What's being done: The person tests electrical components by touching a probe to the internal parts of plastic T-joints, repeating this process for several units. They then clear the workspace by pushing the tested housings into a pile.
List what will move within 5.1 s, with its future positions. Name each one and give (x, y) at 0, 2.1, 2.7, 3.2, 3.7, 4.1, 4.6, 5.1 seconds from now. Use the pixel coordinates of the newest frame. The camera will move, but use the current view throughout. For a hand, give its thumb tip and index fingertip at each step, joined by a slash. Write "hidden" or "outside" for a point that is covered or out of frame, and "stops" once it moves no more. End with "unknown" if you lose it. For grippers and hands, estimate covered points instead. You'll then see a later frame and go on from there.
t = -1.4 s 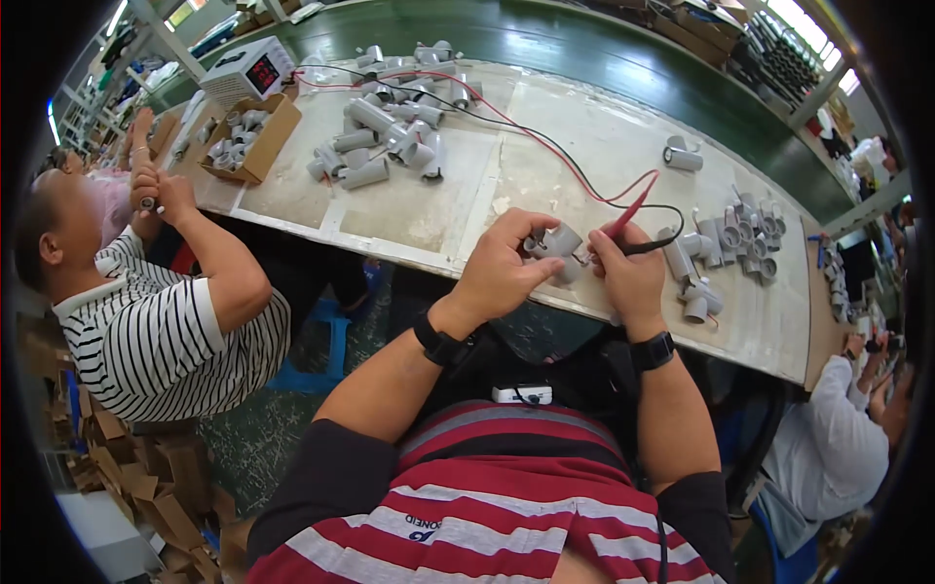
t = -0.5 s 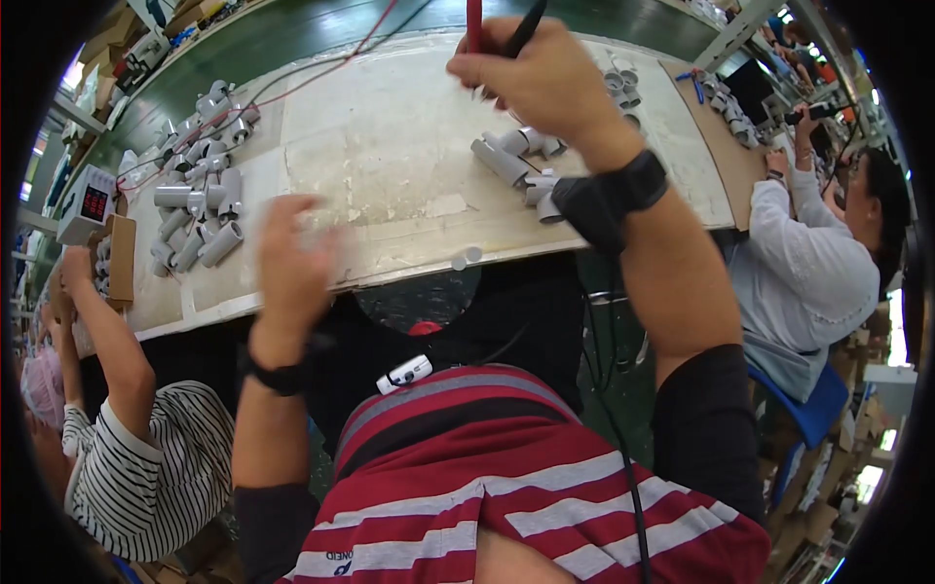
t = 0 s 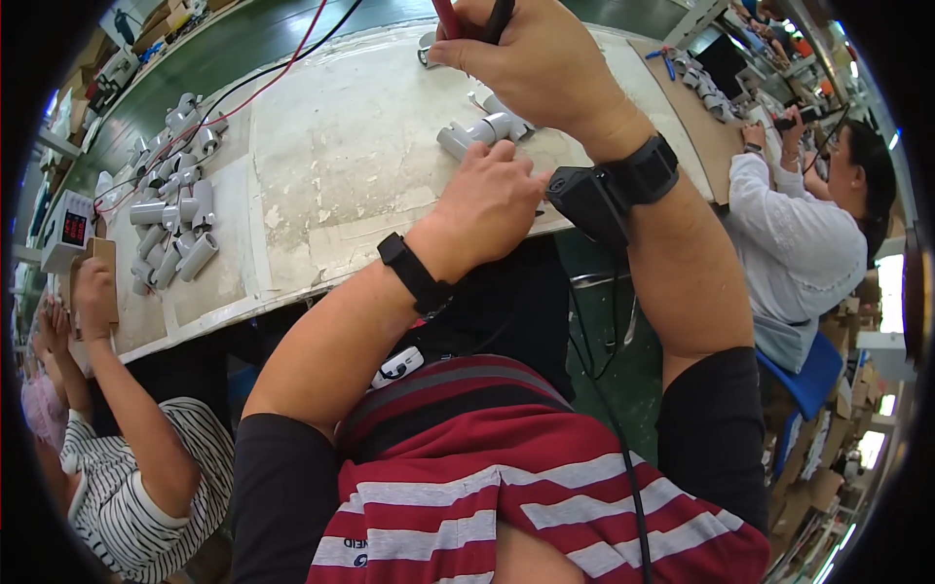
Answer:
red and black test probes: (473, 23) (348, 183) (347, 180) (345, 183) (347, 181) (347, 184) (349, 176) (412, 20)
grey plastic T-joint: hidden (304, 255) (304, 254) (306, 255) (308, 256) (309, 256) (285, 248) (224, 236)
left hand: (524, 210)/(539, 179) (285, 218)/(305, 229) (284, 221)/(306, 219) unknown
right hand: (436, 43)/(452, 42) (317, 202)/(325, 198) (315, 203)/(325, 200) (316, 204)/(325, 200) (316, 204)/(324, 201) (316, 205)/(325, 202) (314, 201)/(322, 196) (375, 61)/(394, 48)

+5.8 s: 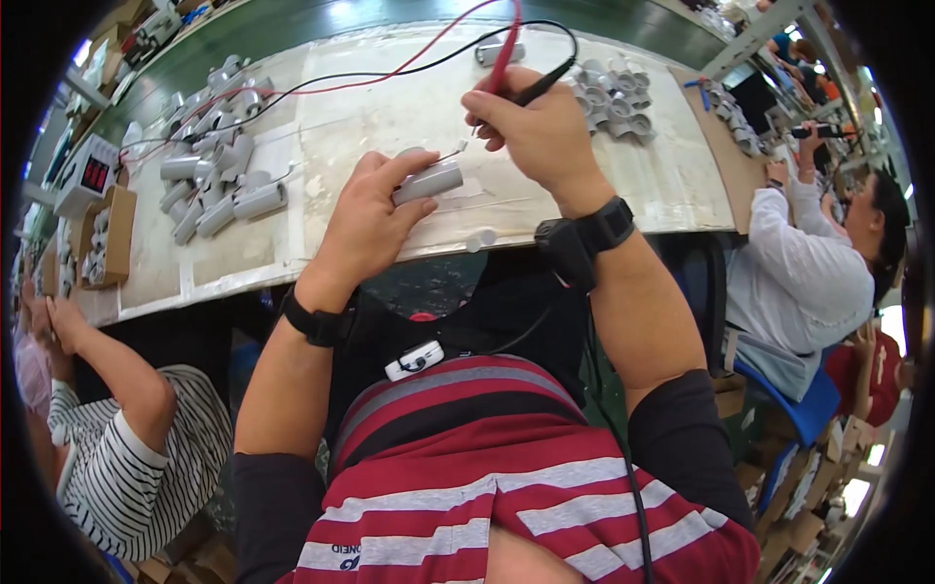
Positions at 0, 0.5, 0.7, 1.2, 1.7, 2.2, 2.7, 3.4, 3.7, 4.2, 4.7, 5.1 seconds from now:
red and black test probes: (511, 85) (458, 130) (452, 130) (450, 137) (450, 137) (449, 138) (445, 140) (436, 139) (473, 50) (524, 13) (519, 59) (473, 137)
grey plastic T-joint: (427, 178) (397, 206) (397, 206) (397, 205) (394, 206) (397, 204) (394, 205) (398, 175) (361, 173) (304, 173) stops
grey plastic T-joint: hidden (554, 126) (554, 126) (554, 126) (554, 126) (554, 126) (554, 126) (554, 126) (554, 126) (503, 144) (450, 166) (383, 182)
left hand: (429, 207)/(438, 160) (397, 231)/(399, 173) (397, 229)/(399, 172) (399, 231)/(394, 171) (404, 230)/(380, 169) (403, 230)/(380, 171) (400, 229)/(380, 172) (400, 218)/(412, 185) (346, 168)/(349, 132) (582, 151)/(586, 117) (462, 166)/(436, 153) (385, 172)/(364, 162)
right hand: (467, 100)/(470, 104) (422, 138)/(425, 143) (417, 142)/(423, 147) (417, 149)/(423, 152) (417, 150)/(422, 152) (417, 151)/(422, 153) (416, 152)/(422, 153) (408, 151)/(418, 151) (436, 64)/(451, 64) (487, 29)/(503, 24) (480, 70)/(490, 73) (432, 146)/(433, 150)

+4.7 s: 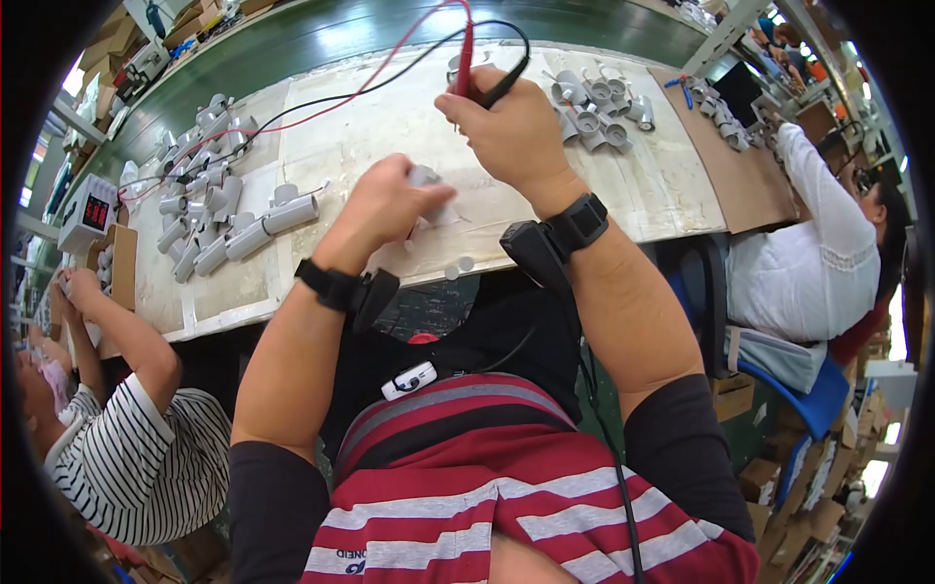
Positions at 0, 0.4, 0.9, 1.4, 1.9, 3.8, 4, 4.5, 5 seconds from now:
red and black test probes: (479, 85) (444, 166) (440, 184) (435, 186) (426, 192) (420, 196) (425, 192) (458, 138) (327, 132)
grey plastic T-joint: (212, 255) (212, 255) (212, 255) (212, 255) (212, 255) (212, 255) (212, 255) (212, 255) (153, 270)
grey plastic T-joint: (247, 238) (247, 238) (247, 238) (247, 238) (247, 238) (247, 238) (247, 238) (247, 238) (216, 252)
grey plastic T-joint: (289, 212) (289, 212) (289, 212) (289, 212) (289, 212) (289, 212) (289, 212) (289, 212) (219, 232)
grey plastic T-joint: (428, 194) (364, 215) (366, 218) (365, 220) (365, 224) (360, 217) (361, 221) (353, 203) (264, 188)
left hand: (439, 193)/(415, 182) (363, 206)/(345, 196) (384, 226)/(343, 210) (386, 230)/(344, 215) (385, 234)/(344, 214) (372, 228)/(324, 188) (372, 226)/(338, 188) (376, 228)/(361, 197) (229, 246)/(209, 214)
right hand: (441, 100)/(453, 102) (405, 179)/(408, 182) (403, 194)/(408, 195) (400, 198)/(411, 198) (398, 201)/(414, 203) (389, 208)/(405, 207) (395, 205)/(410, 205) (413, 152)/(420, 158) (313, 160)/(326, 155)

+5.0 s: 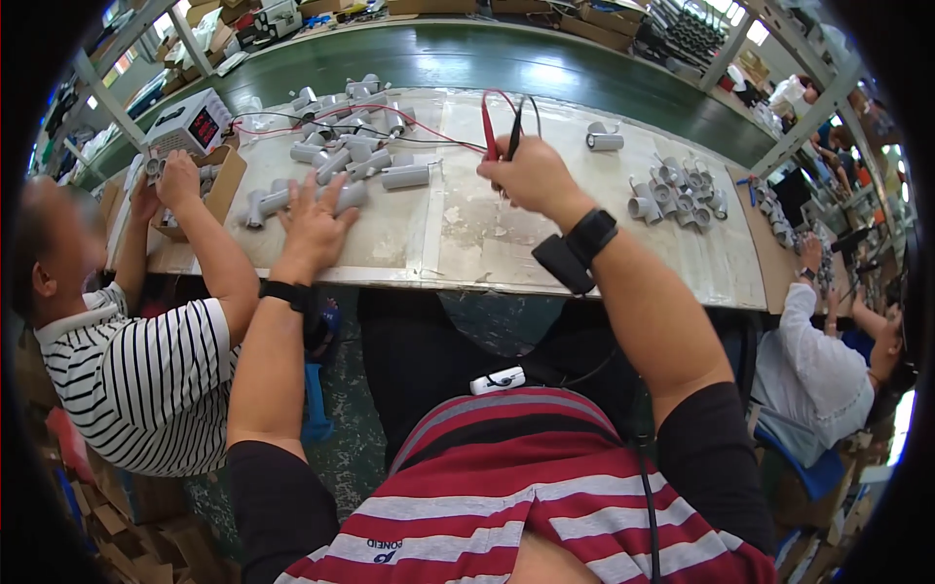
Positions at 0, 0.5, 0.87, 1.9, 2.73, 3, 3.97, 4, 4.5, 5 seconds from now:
red and black test probes: (501, 147) (574, 150) (557, 205) (626, 174) (554, 203) stops
grey plastic T-joint: (364, 208) (329, 208) (340, 225) stops
grey plastic T-joint: (351, 196) (322, 171) stops
grey plastic T-joint: (406, 174) (388, 164) stops
grey plastic T-joint: (605, 139) (605, 139) (605, 139) (546, 212) (515, 246) stops
left hand: (354, 213)/(342, 176) (433, 210)/(428, 176) (554, 213)/(557, 189) (539, 226)/(534, 189) (517, 270)/(509, 224) (519, 271)/(514, 222) (516, 271)/(513, 217) (516, 271)/(513, 217) (522, 270)/(516, 216) (524, 264)/(512, 219)
right hand: (483, 165)/(492, 166) (552, 158)/(563, 160) (549, 210)/(551, 210) (599, 174)/(602, 177) (527, 210)/(532, 209) (528, 214)/(534, 211) stops

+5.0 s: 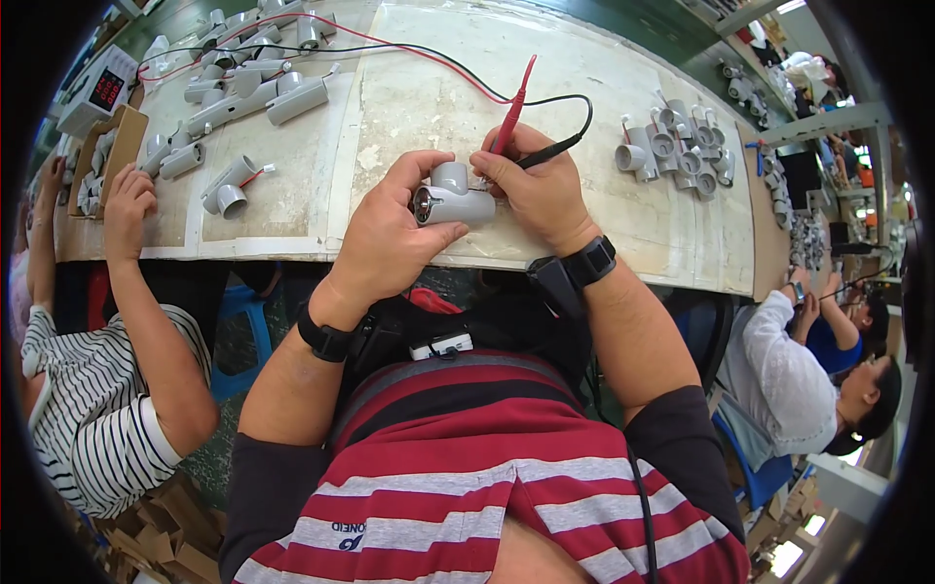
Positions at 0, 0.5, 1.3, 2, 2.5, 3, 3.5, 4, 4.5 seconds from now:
red and black test probes: (516, 146) (520, 145) (513, 147) (551, 135) (476, 151) (431, 142) (665, 164) (633, 224) (633, 228)
grey plastic T-joint: (454, 201) (460, 201) (467, 193) (442, 186) (423, 183) (382, 173) (329, 154) (275, 138) hidden
left hand: (465, 225)/(453, 161) (476, 231)/(474, 158) (484, 224)/(468, 147) (462, 216)/(446, 152) (417, 198)/(437, 162) (367, 186)/(380, 155) (312, 129)/(297, 83) (416, 116)/(450, 87) (542, 0)/outside
right hand: (477, 158)/(482, 152) (480, 159)/(482, 149) (481, 157)/(482, 148) (511, 133)/(508, 130) (439, 177)/(437, 165) (409, 166)/(423, 160) (646, 170)/(652, 166) (634, 249)/(652, 211) (665, 25)/outside

